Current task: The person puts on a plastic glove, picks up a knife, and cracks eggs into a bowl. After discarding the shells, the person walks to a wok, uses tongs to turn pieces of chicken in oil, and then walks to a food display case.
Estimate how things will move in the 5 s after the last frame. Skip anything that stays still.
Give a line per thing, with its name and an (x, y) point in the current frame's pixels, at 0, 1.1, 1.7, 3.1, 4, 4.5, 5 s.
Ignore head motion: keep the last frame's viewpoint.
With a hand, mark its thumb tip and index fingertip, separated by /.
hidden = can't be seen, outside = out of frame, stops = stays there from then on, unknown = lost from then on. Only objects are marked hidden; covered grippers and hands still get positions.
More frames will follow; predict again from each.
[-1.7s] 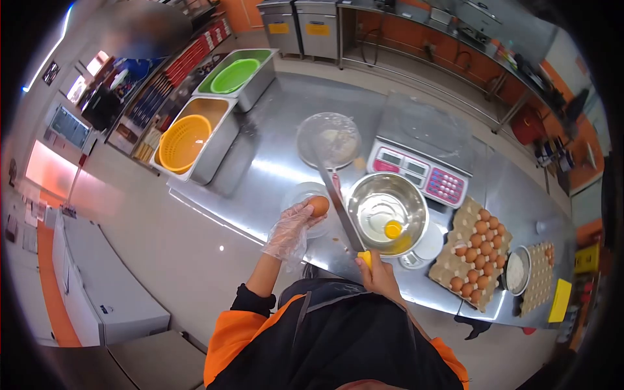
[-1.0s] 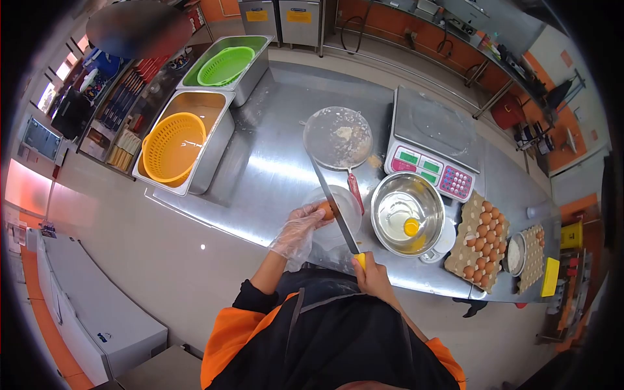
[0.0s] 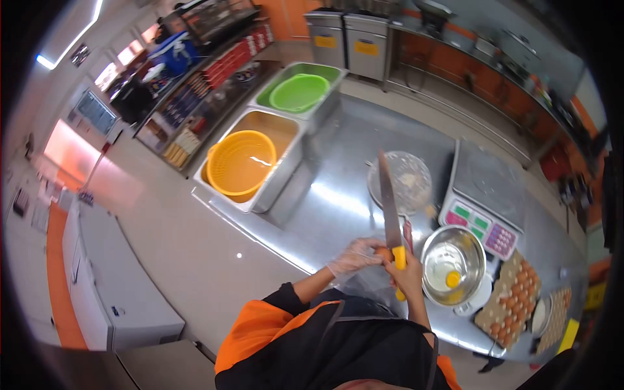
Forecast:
large knife with yellow handle: (392, 224) (394, 218) (391, 210) (540, 313) (523, 291) (520, 289) (527, 299)
clear plastic measuring cup: (375, 273) (375, 273) (375, 273) (375, 273) (375, 255) (402, 248) (459, 256)
brown egg: (384, 255) (384, 254) (379, 252) (506, 282) hidden hidden hidden
left hand: (384, 260)/(386, 248) (383, 258)/(386, 245) (377, 258)/(382, 247) (513, 282)/(512, 279) (352, 265)/(344, 257) (378, 256)/(375, 244) (440, 252)/(451, 230)
right hand: (384, 261)/(391, 257) (389, 261)/(394, 253) (394, 261)/(400, 255) (515, 330)/(518, 326) (507, 311)/(501, 311) (503, 309)/(496, 311) (513, 316)/(504, 318)

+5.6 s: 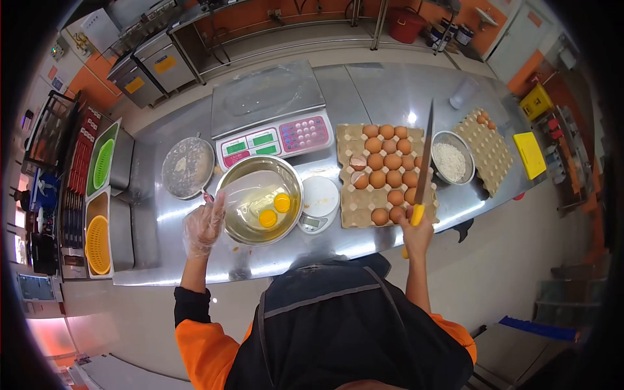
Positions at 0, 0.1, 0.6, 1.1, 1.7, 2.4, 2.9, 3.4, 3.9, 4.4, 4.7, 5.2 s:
large knife with yellow handle: (422, 180) (418, 179) (379, 179) (408, 190) (169, 203) (179, 233) (166, 217) (160, 209) (162, 206) (168, 201) (170, 196) (165, 199)
clear plastic measuring cup: (250, 197) (253, 199) (240, 187) (208, 208) (195, 235) stops
brown egg: (380, 216) (380, 216) (377, 216) (381, 211) (186, 240) (175, 229) (173, 233) (169, 232) (171, 229) (175, 226) (175, 225) (164, 223)
left hand: (219, 209)/(221, 190) (220, 210)/(220, 191) (214, 211)/(200, 191) (188, 237)/(187, 227) (171, 246)/(179, 242) (170, 232)/(176, 226) (172, 238)/(174, 229) (172, 238)/(172, 227) (176, 234)/(176, 224) (182, 232)/(183, 222) (180, 232)/(182, 221) (171, 231)/(171, 217)
right hand: (401, 214)/(411, 209) (394, 218)/(408, 211) (369, 214)/(387, 213) (374, 210)/(388, 207) (183, 248)/(187, 233) (199, 263)/(204, 254) (182, 250)/(188, 242) (170, 238)/(178, 228) (174, 235)/(180, 225) (178, 233)/(183, 222) (181, 232)/(183, 219) (186, 229)/(185, 218)

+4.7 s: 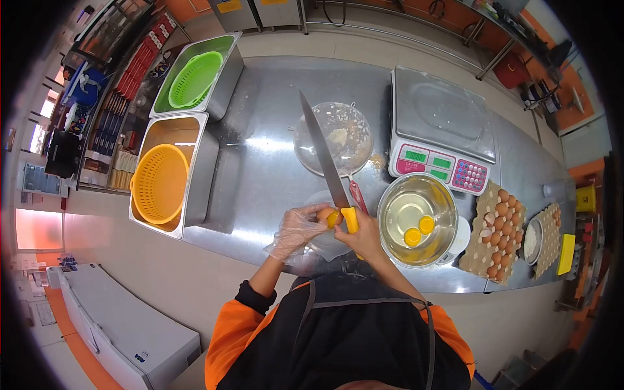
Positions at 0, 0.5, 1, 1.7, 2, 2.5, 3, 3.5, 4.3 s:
large knife with yellow handle: (331, 177) (328, 181) (314, 160) (335, 185) (382, 190) (530, 274) (527, 276) (506, 239) (501, 235)
clear plastic measuring cup: (328, 231) (328, 231) (328, 231) (328, 231) (328, 231) (328, 231) (328, 231) (334, 222) (407, 194)
brown egg: (328, 216) (325, 214) (327, 232) (327, 227) (340, 225) (499, 222) (493, 205) stops
left hand: (325, 224)/(327, 208) (323, 224)/(330, 207) (324, 245)/(332, 227) (310, 229)/(316, 220) (332, 230)/(337, 217) (498, 216)/(497, 214) (488, 193)/(479, 190) (313, 238)/(305, 248) (378, 205)/(370, 213)
right hand: (335, 229)/(342, 214) (350, 231)/(353, 218) (358, 240)/(361, 225) (334, 244)/(342, 217) (374, 252)/(379, 231) (511, 288)/(509, 287) (511, 289)/(507, 286) (494, 261)/(488, 254) (488, 260)/(482, 255)

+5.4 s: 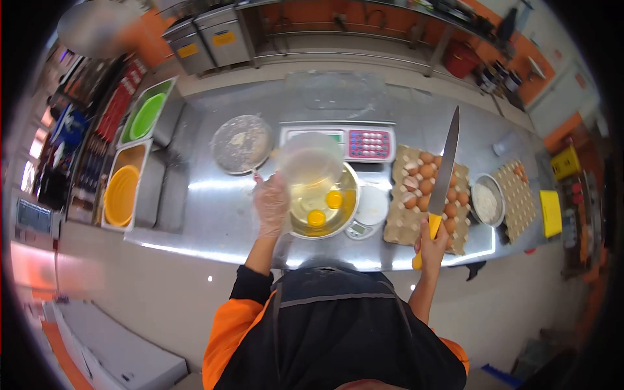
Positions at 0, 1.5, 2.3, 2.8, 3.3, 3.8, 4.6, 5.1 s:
large knife with yellow handle: (440, 191) (241, 176) (222, 200) (215, 191) (210, 172) (215, 174) (217, 170) (220, 170)
clear plastic measuring cup: (310, 164) (240, 216) stops
brown egg: hidden (249, 220) (224, 200) (223, 202) (222, 203) (224, 204) stops
left hand: (280, 179)/(278, 183) (226, 216)/(242, 213) (218, 205)/(220, 197) (220, 209)/(218, 198) (219, 209)/(217, 199) (220, 208)/(220, 197) (231, 208)/(230, 199) (230, 209)/(230, 199)
right hand: (425, 219)/(424, 221) (240, 227)/(250, 209) (240, 240)/(250, 232) (229, 227)/(238, 220) (221, 212)/(228, 203) (220, 209)/(230, 199) (222, 210)/(233, 195) (230, 210)/(236, 197)

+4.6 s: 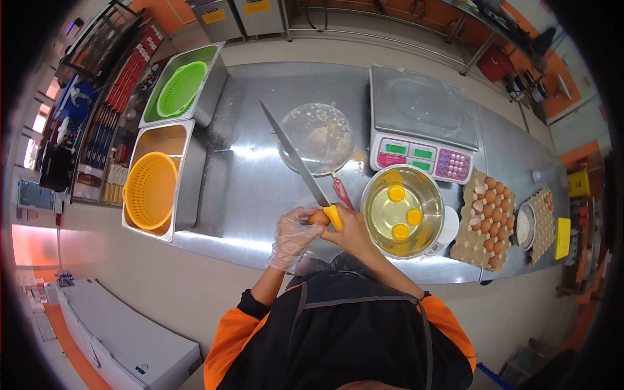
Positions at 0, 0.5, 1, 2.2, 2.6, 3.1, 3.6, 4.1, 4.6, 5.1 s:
large knife with yellow handle: (308, 178) (312, 179) (304, 188) (308, 198) (338, 175) (458, 195) (522, 275) (516, 253) (495, 222) (493, 222)
clear plastic measuring cup: (317, 236) (317, 236) (317, 236) (317, 236) (317, 236) (317, 236) (317, 236) (317, 236) (323, 226) (345, 213)
brown egg: (319, 218) (319, 218) (317, 223) (311, 235) (314, 226) (399, 217) (496, 183) (488, 183) stops
left hand: (323, 226)/(318, 212) (322, 226)/(317, 212) (310, 230)/(318, 215) (306, 244)/(314, 236) (308, 229)/(303, 218) (394, 219)/(392, 207) (498, 181)/(490, 179) (453, 189)/(438, 191) (303, 241)/(297, 238) (310, 230)/(301, 211)
right hand: (317, 230)/(329, 212) (327, 230)/(333, 215) (336, 238)/(338, 221) (339, 240)/(339, 226) (338, 239)/(340, 217) (442, 255)/(446, 229) (510, 285)/(505, 286) (505, 269)/(500, 270) (487, 244)/(480, 248) (484, 245)/(477, 249)

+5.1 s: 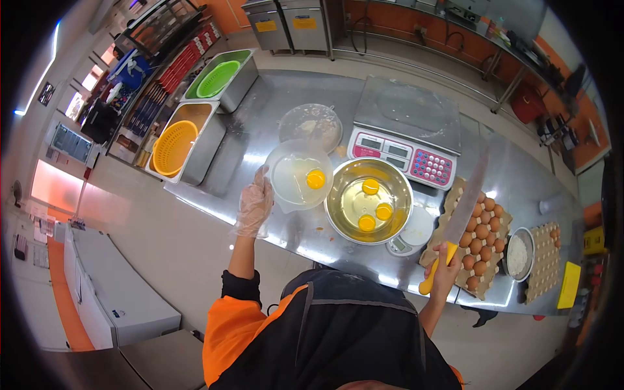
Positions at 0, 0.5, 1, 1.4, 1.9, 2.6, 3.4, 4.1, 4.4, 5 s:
large knife with yellow handle: (460, 220) (473, 239) (494, 241) (491, 238) (470, 222) (466, 220) (255, 181) (245, 177) (245, 177) hidden
clear plastic measuring cup: (298, 175) (370, 166) (399, 160) (378, 178) (368, 179) (291, 192) stops
left hand: (269, 183)/(266, 168) (339, 165)/(347, 147) (350, 171)/(368, 158) (350, 196)/(357, 179) (343, 201)/(334, 184) (278, 210)/(272, 204) (133, 212)/(141, 209) (124, 205)/(126, 204) (140, 97)/(143, 97) (213, 45)/(210, 46)
right hand: (446, 244)/(440, 250) (464, 257)/(455, 262) (485, 260)/(478, 264) (482, 259)/(479, 261) (452, 255)/(470, 238) (446, 255)/(463, 254) (248, 215)/(256, 207) (151, 157)/(152, 160) (193, 141)/(194, 144) (274, 43)/(275, 42)

